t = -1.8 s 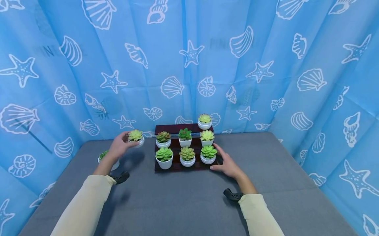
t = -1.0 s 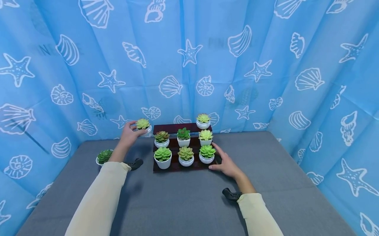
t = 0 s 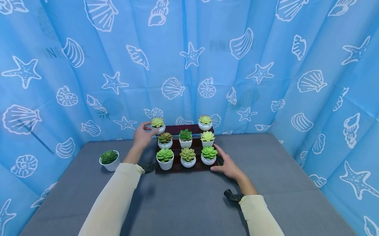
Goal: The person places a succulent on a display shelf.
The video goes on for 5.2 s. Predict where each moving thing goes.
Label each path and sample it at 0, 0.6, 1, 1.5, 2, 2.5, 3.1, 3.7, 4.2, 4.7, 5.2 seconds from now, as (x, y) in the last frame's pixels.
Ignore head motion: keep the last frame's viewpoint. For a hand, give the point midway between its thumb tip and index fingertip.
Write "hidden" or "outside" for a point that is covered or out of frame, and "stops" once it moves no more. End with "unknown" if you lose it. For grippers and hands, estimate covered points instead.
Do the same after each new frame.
light green succulent in a round white pot: (158, 125) (162, 124) (171, 124) (176, 124) (177, 123) (181, 122) stops
left hand: (158, 126) (162, 125) (170, 126) (176, 126) (176, 126) (181, 127) (181, 128) (170, 134) (154, 148) (141, 159) (129, 164)

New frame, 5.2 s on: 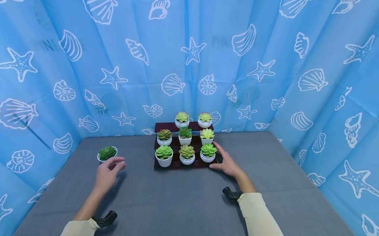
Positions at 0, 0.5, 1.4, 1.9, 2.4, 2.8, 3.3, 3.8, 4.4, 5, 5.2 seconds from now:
dark green succulent in a tapered white pot: (108, 156) (108, 156) (108, 156) (108, 156) (109, 156) (111, 154) (112, 153) (114, 152) (116, 149) (123, 139) (126, 136)
left hand: (127, 161) (121, 164) (110, 167) (104, 164) (106, 161) (110, 157) (112, 153) (115, 151) (116, 147) (123, 136) (127, 133)

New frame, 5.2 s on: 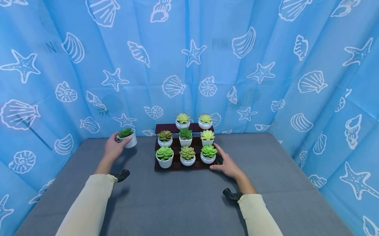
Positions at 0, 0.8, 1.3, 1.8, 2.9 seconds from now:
dark green succulent in a tapered white pot: (127, 137) (143, 127) (151, 124) (154, 123) (162, 121)
left hand: (128, 134) (143, 123) (152, 121) (155, 121) (160, 123)

